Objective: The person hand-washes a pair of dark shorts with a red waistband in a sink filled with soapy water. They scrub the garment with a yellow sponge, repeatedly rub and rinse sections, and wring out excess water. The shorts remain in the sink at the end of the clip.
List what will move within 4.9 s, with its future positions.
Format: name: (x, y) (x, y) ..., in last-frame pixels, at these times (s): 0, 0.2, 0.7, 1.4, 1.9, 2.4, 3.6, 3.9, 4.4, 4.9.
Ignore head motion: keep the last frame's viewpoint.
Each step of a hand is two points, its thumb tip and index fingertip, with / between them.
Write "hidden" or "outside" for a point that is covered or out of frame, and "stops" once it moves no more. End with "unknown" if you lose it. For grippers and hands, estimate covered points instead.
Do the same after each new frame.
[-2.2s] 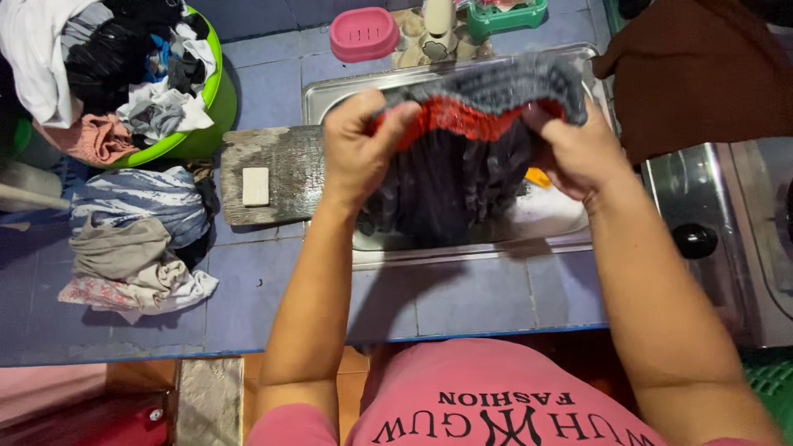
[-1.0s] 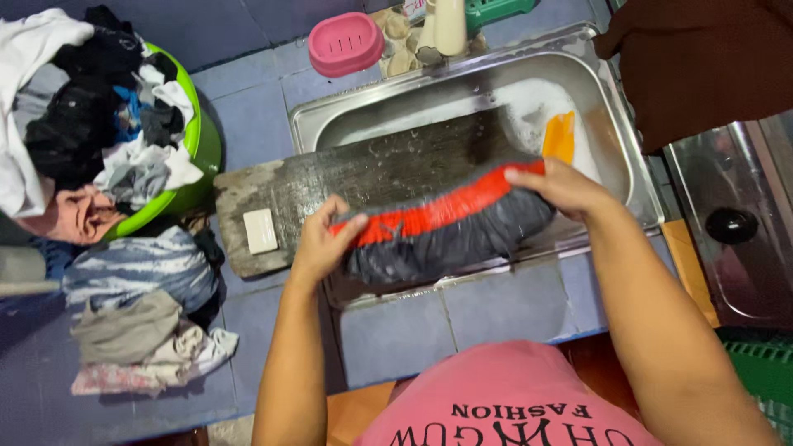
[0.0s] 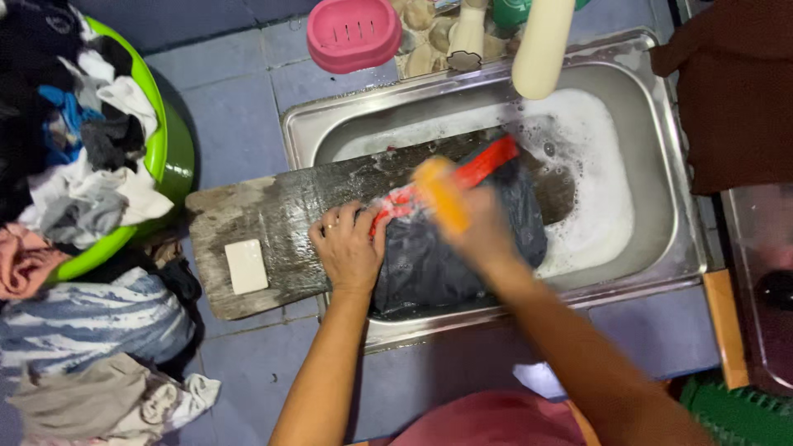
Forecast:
dark shorts with red waistband: (454, 242) (455, 240) (455, 245) (456, 235) (456, 237) (455, 239) (497, 234) (495, 230) (498, 228) (487, 219)
yellow scrub brush: (441, 195) (513, 149) (492, 151) (462, 181) (482, 172) (509, 155) (570, 158) (564, 154) (541, 156) (543, 151)
left hand: (385, 218)/(373, 207) (386, 219)/(376, 206) (387, 219)/(370, 207) (385, 217)/(370, 206) (387, 218)/(371, 207) (387, 217)/(370, 208) (410, 254)/(399, 229) (421, 230)/(406, 182) (388, 219)/(368, 219) (373, 220)/(364, 227)
right hand: (430, 211)/(430, 185) (491, 170)/(519, 141) (477, 169)/(513, 161) (454, 196)/(455, 178) (469, 186)/(479, 163) (494, 179)/(513, 157) (554, 190)/(613, 161) (554, 181)/(602, 136) (515, 181)/(561, 132) (519, 154)/(542, 127)

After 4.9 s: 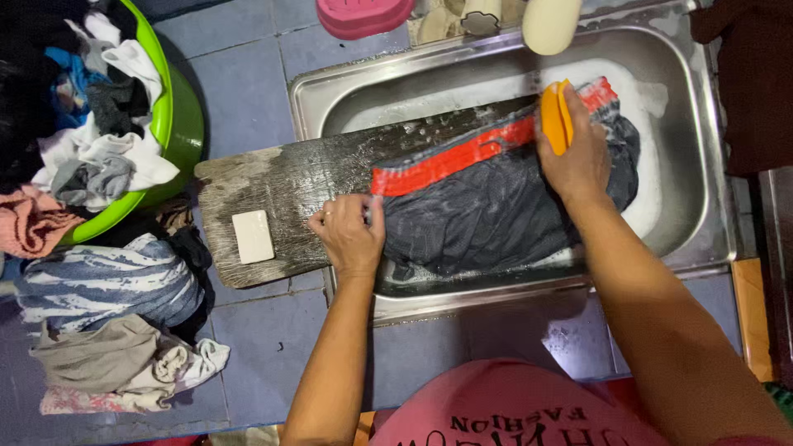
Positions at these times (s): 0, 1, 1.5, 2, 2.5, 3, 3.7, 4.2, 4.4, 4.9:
dark shorts with red waistband: (496, 193) (495, 192) (500, 196) (501, 195) (504, 196) (525, 201) (530, 218) (524, 214) (542, 209) (547, 204)
yellow scrub brush: (556, 118) (561, 115) (566, 118) (568, 118) (581, 122) (594, 130) (561, 169) (563, 165) (433, 241) (433, 239)
left hand: (377, 198)/(368, 205) (376, 196)/(369, 204) (376, 198)/(369, 206) (378, 197)/(370, 206) (380, 197)/(374, 201) (444, 202)/(445, 203) (407, 249)/(404, 240) stops
right hand: (528, 122)/(554, 91) (536, 117)/(557, 79) (535, 125)/(567, 84) (538, 127)/(572, 83) (559, 140)/(597, 89) (569, 140)/(621, 97) (532, 186)/(567, 136) (524, 186)/(554, 139) (432, 264)/(436, 202) (437, 250)/(445, 193)

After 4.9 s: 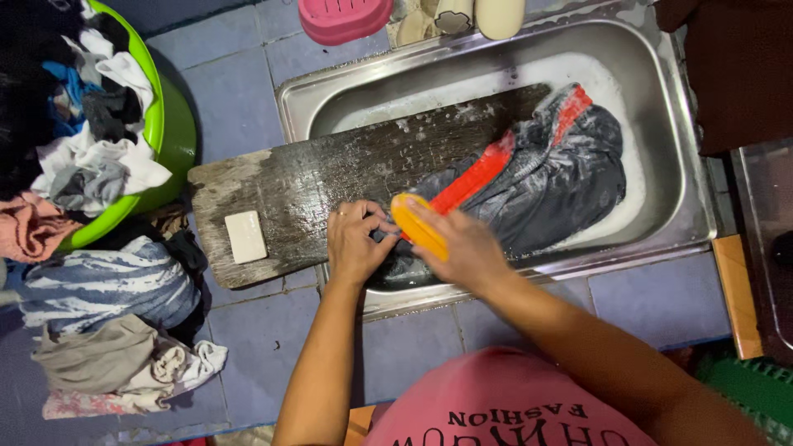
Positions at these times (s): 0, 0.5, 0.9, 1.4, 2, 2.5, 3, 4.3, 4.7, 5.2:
dark shorts with red waistband: (527, 186) (525, 194) (523, 195) (486, 214) (467, 205) (465, 204) (475, 199) (481, 201) (481, 202) (486, 220)
yellow scrub brush: (419, 225) (607, 132) (604, 147) (484, 137) (511, 180) (528, 135) (501, 152) (536, 148) (546, 149) (571, 167)
left hand: (394, 235)/(391, 229) (488, 198)/(466, 157) (492, 164)/(487, 154) (434, 222)/(413, 195) (394, 182)/(407, 181) (408, 211)/(394, 194) (406, 206)/(397, 200) (412, 212)/(403, 204) (416, 210)/(406, 200) (496, 171)/(511, 148)
right hand: (424, 236)/(428, 180) (574, 147)/(615, 129) (576, 165)/(603, 150) (490, 175)/(496, 118) (528, 173)/(517, 151) (506, 170)/(549, 99) (484, 175)/(509, 124) (518, 168)/(542, 113) (524, 160)/(552, 113) (559, 161)/(598, 142)

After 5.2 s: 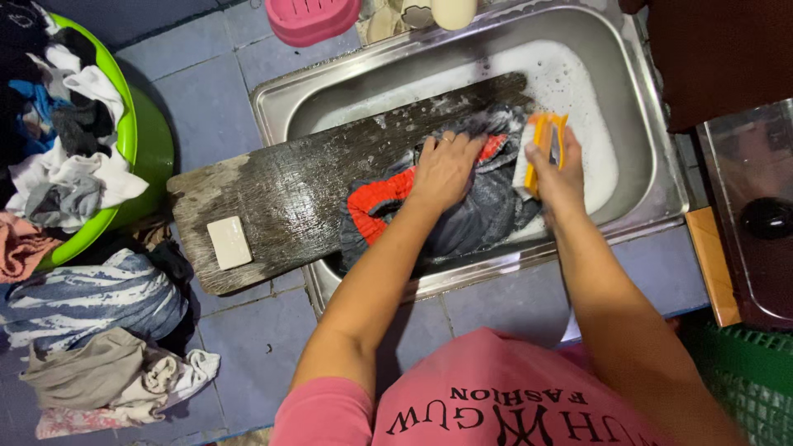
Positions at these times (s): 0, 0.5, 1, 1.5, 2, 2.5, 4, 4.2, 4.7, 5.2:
dark shorts with red waistband: (461, 208) (443, 199) (441, 204) (444, 204) (448, 189) (460, 194) (412, 175) (423, 173) (446, 170) (440, 168)
yellow scrub brush: (543, 151) (502, 134) (468, 130) (440, 155) (542, 148) (520, 168) (489, 146) (537, 128) (366, 197) (384, 182)
left hand: (467, 160)/(480, 136) (382, 183)/(375, 175) (384, 182)/(374, 184) (382, 182)/(373, 184) (388, 193)/(367, 181) (401, 238)/(396, 222) (337, 177)/(316, 178) (312, 191)/(304, 195) (317, 188)/(306, 170) (314, 189)/(291, 173)
right hand: (530, 146)/(568, 126) (488, 150)/(521, 100) (447, 151)/(477, 103) (430, 173)/(460, 112) (518, 165)/(535, 156) (503, 191)/(520, 168) (485, 179)/(509, 143) (532, 164)/(556, 125) (378, 218)/(382, 171) (385, 198)/(385, 148)

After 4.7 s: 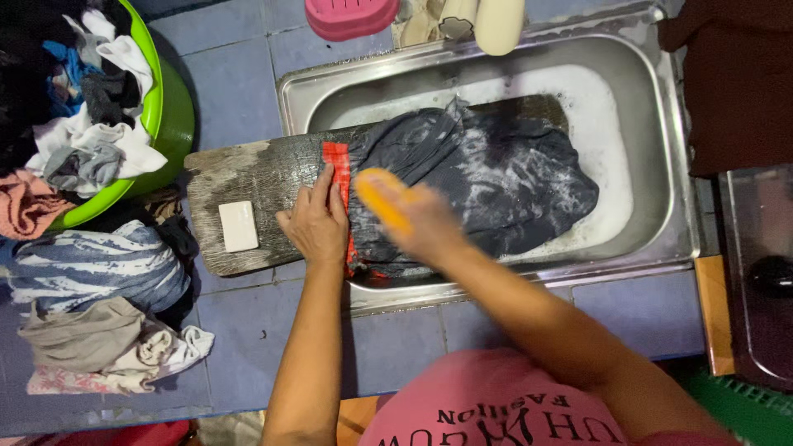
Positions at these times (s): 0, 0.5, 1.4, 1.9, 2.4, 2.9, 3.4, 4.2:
dark shorts with red waistband: (468, 186) (462, 183) (458, 179) (460, 183) (450, 172) (454, 162) stops
yellow scrub brush: (384, 201) (406, 189) (386, 149) (575, 152) (600, 85) (381, 212) (376, 206) (579, 126)
left hand: (337, 185)/(329, 166) (335, 186)/(314, 167) (333, 182)/(324, 175) (368, 184)/(328, 173) (317, 135)/(307, 141) (345, 189)/(336, 160) (333, 185)/(327, 159) (341, 183)/(327, 157)
right hand: (393, 224)/(404, 178) (404, 205)/(411, 156) (382, 177)/(400, 126) (558, 164)/(597, 149) (579, 121)/(626, 100) (389, 232)/(409, 196) (379, 227)/(376, 175) (559, 149)/(599, 103)

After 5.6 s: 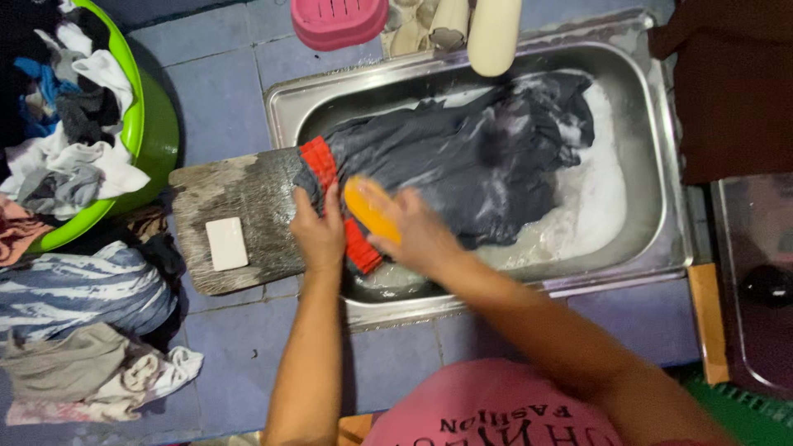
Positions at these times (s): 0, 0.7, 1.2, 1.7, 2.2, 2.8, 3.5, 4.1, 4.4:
dark shorts with red waistband: (452, 167) (442, 171) (446, 183) (442, 170) (447, 166) (435, 181) (438, 181) (452, 187) (453, 186)
yellow scrub brush: (372, 211) (501, 122) (518, 127) (518, 127) (518, 127) (518, 127) (484, 122) (399, 185) (430, 200)
left hand: (334, 188)/(318, 192) (336, 191)/(317, 190) (393, 218)/(392, 201) (409, 190)/(413, 177) (434, 198)/(437, 186) (386, 218)/(386, 215) (333, 198)/(313, 197) (331, 201)/(314, 201) (322, 205)/(312, 203)
right hand: (373, 240)/(369, 182) (489, 142)/(519, 97) (536, 212)/(528, 216) (481, 191)/(459, 186) (473, 221)/(459, 226) (456, 160)/(446, 154) (453, 143)/(491, 105) (390, 221)/(412, 152) (427, 222)/(424, 186)

